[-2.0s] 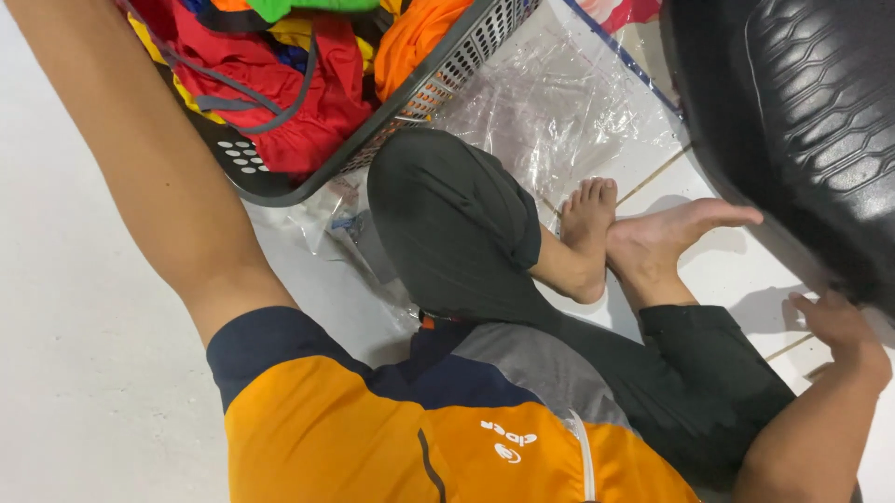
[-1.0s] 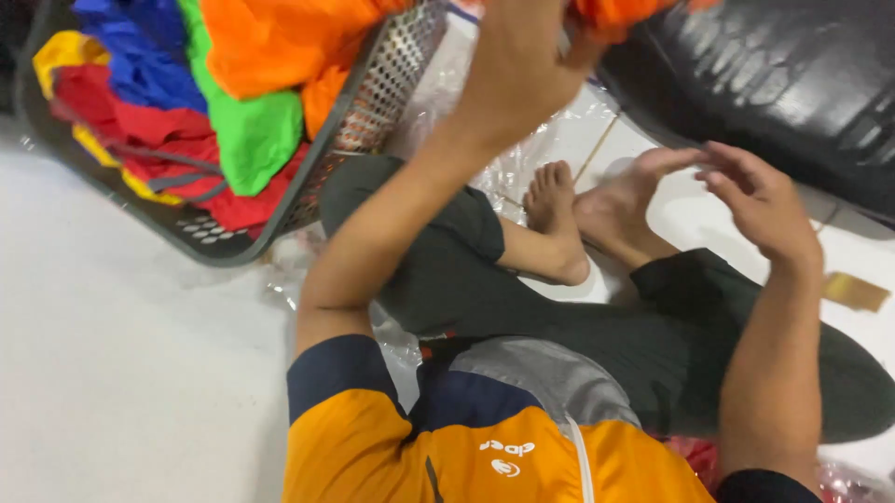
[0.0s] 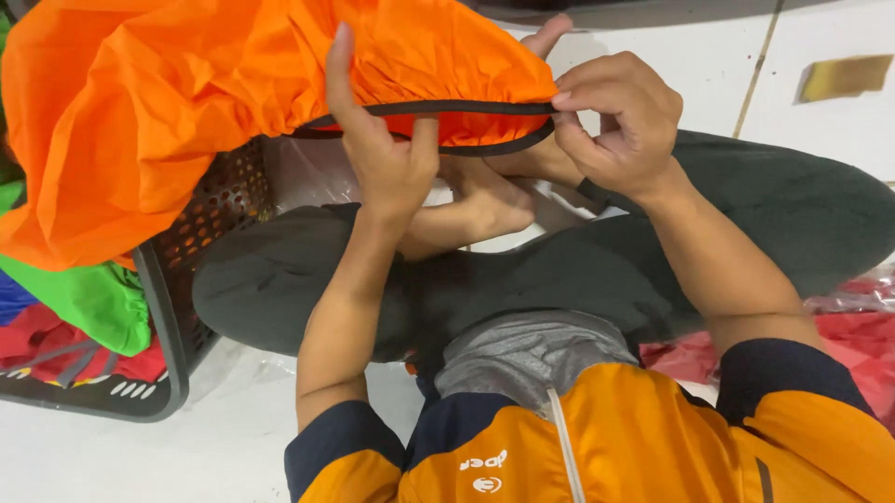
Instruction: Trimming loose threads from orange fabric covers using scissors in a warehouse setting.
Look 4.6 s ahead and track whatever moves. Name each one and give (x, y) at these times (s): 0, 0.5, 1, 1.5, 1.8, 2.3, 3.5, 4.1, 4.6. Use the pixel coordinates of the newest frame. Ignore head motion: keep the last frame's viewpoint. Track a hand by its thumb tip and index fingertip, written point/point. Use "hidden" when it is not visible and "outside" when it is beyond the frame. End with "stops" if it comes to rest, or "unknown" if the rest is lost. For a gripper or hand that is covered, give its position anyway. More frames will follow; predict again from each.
orange fabric cover with black trim: (266, 84) (527, 54) (657, 224) (817, 279) outside outside (747, 256) outside (840, 270)
left hand: (432, 97)/(355, 44) (457, 116)/(458, 98) (572, 172)/(494, 188) (818, 271)/(816, 265) outside outside/(848, 244) (672, 226)/(684, 206) (847, 212)/outside (774, 280)/(836, 302)
right hand: (567, 94)/(563, 94) (711, 85)/(690, 82) (820, 176)/(777, 177) outside outside outside outside outside outside

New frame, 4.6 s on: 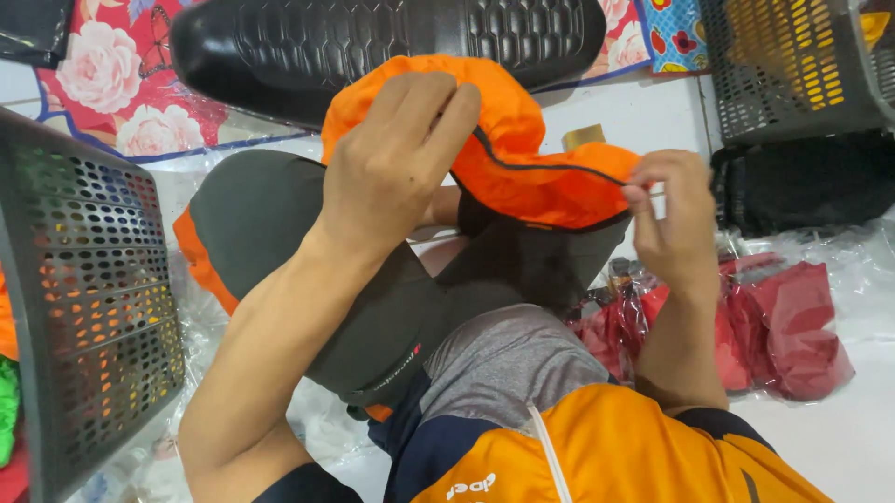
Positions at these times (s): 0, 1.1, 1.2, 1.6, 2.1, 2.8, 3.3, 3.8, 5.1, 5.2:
orange fabric cover with black trim: (510, 147) (468, 158) (464, 156) (453, 147) (452, 208) (496, 160) (502, 150) (512, 141) (505, 151) (506, 154)
left hand: (423, 101)/(453, 108) (414, 80)/(427, 83) (417, 81)/(427, 81) (417, 74)/(426, 66) (453, 91)/(464, 124) (434, 66)/(444, 107) (370, 54)/(407, 92) (371, 58)/(399, 61) (455, 116)/(446, 112) (452, 112)/(447, 108)
right hand: (647, 187)/(647, 185) (664, 368)/(653, 402) outside (692, 475)/(707, 474) (483, 170)/(506, 179) (600, 137)/(597, 155) (650, 157)/(659, 187) (704, 153)/(711, 179) (674, 113)/(669, 144) (667, 114)/(662, 144)

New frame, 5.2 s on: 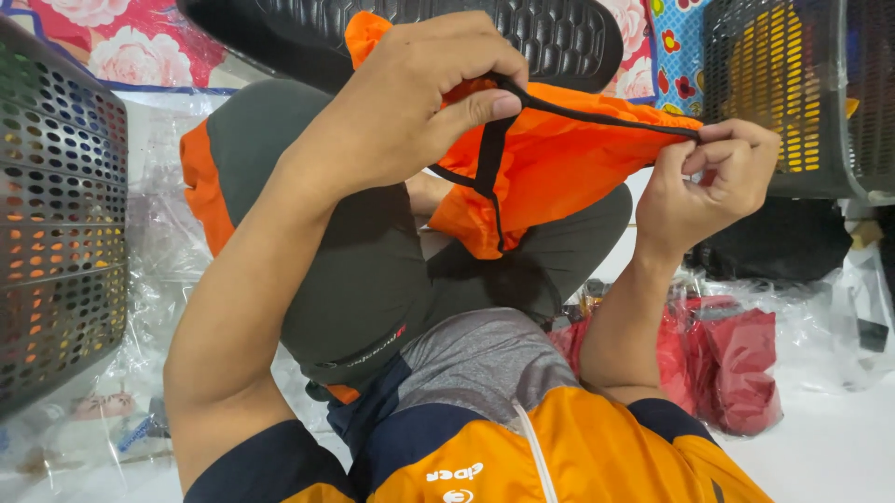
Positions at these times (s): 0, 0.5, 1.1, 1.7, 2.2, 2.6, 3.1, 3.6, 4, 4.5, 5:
orange fabric cover with black trim: (545, 154) (533, 158) (476, 155) (475, 134) (466, 134) (456, 148) (455, 133) (470, 171) (459, 195) (468, 178) (460, 193)
small black-handled scissors: hidden hidden hidden hidden hidden hidden (670, 220) (623, 175) (568, 143) (542, 137) (540, 141)
left hand: (517, 99)/(512, 93) (512, 82)/(519, 87) (502, 53)/(437, 87) (468, 18)/(512, 7) outside outside outside/(485, 13) (507, 58)/(507, 96) (506, 68)/(503, 108) stops
right hand: (697, 147)/(690, 174) (670, 132)/(667, 144) (598, 152)/(600, 149) (606, 245)/(609, 231) (591, 264)/(591, 257) (607, 263)/(601, 260) (656, 226)/(649, 226) (585, 196)/(627, 171) (564, 168)/(567, 147) (540, 165)/(544, 157) (532, 168)/(541, 164)

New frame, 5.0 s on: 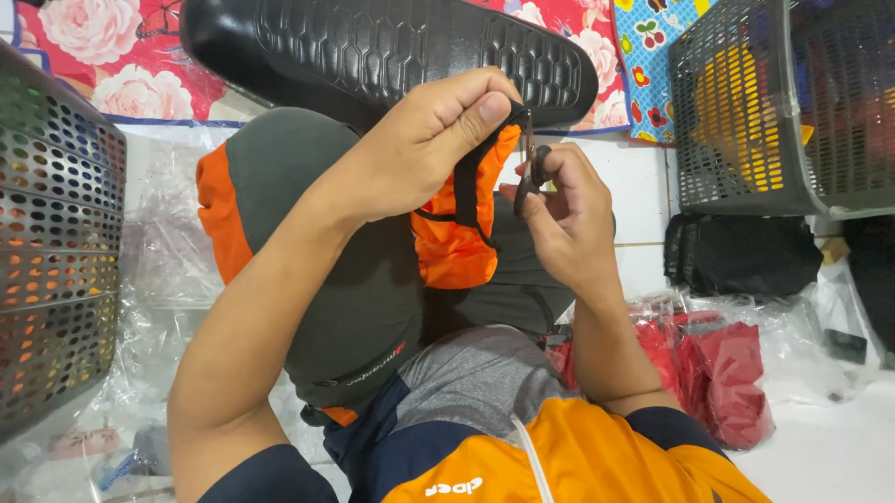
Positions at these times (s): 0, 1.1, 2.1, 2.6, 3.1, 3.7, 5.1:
orange fabric cover with black trim: (461, 207) (468, 182) (481, 174) (479, 173) (470, 180) (476, 182) (479, 179)
small black-handled scissors: (530, 162) (575, 101) (542, 74) stops
left hand: (506, 98)/(499, 137) (513, 121)/(514, 118) (508, 107)/(521, 107) (511, 124)/(520, 132) (510, 132)/(489, 164) (510, 135)/(505, 147) (521, 126)/(526, 116)
right hand: (523, 187)/(532, 183) (568, 98)/(564, 101) (549, 75)/(557, 63) (525, 132)/(547, 119) (516, 141)/(526, 122) (553, 132)/(535, 133) (503, 118)/(504, 102)

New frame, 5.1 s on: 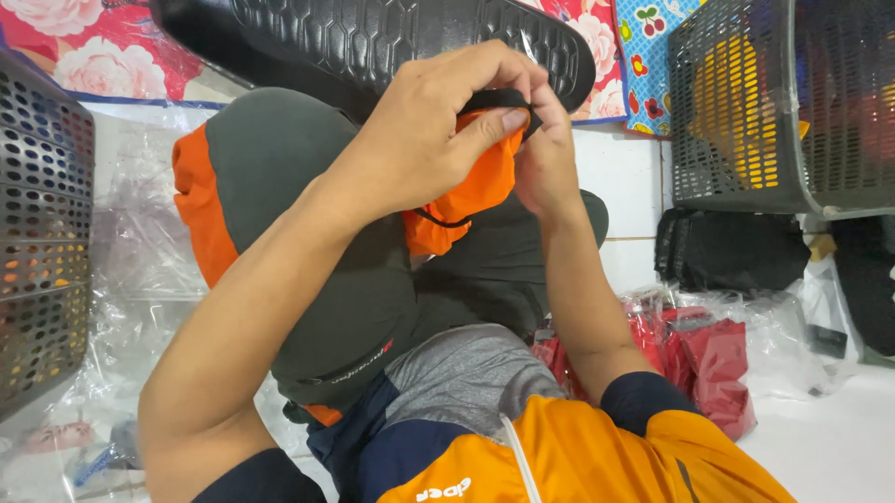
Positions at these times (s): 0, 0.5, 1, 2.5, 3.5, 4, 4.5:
orange fabric cover with black trim: (468, 175) (466, 176) (462, 166) (454, 151) (453, 154) (453, 154) (451, 167)
small black-handled scissors: (529, 47) (532, 59) (525, 96) (502, 127) (506, 128) (514, 135) (514, 134)
left hand: (515, 118)/(520, 108) (499, 101)/(481, 96) (484, 75)/(466, 79) (490, 57)/(456, 64) (486, 61)/(454, 66) (488, 65)/(468, 61) (493, 74)/(481, 69)
right hand: (496, 108)/(498, 90) (533, 71)/(543, 58) (531, 104)/(541, 98) (506, 154)/(532, 139) (512, 149)/(532, 142) (517, 155)/(539, 143) (524, 159)/(544, 140)

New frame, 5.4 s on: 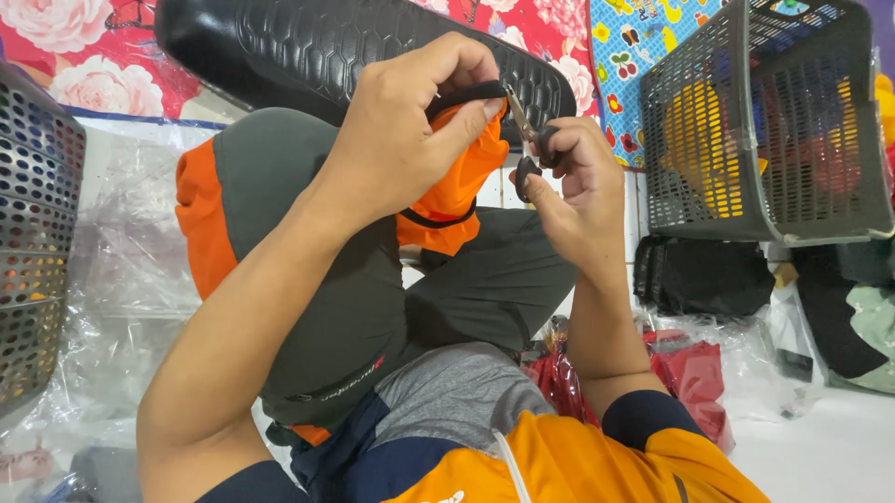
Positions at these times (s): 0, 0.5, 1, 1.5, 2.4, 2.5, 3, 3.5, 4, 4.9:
small black-handled scissors: (526, 137) (554, 129) (557, 134) (535, 144) (552, 141) (563, 145) (529, 143) (527, 142) (529, 136) (532, 137)
left hand: (492, 102)/(487, 92) (492, 101)/(489, 90) (472, 98)/(477, 80) (481, 110)/(475, 97) (481, 104)/(478, 92) (484, 103)/(486, 80) (491, 97)/(505, 83) (491, 98)/(504, 86) (487, 96)/(503, 85) (483, 92)/(500, 81)
right hand: (526, 170)/(545, 162) (537, 152)/(548, 148) (539, 155)/(551, 151) (529, 179)/(553, 170) (540, 166)/(557, 162) (546, 165)/(565, 158) (525, 173)/(553, 167) (525, 176)/(552, 164) (531, 165)/(555, 163) (535, 173)/(563, 162)

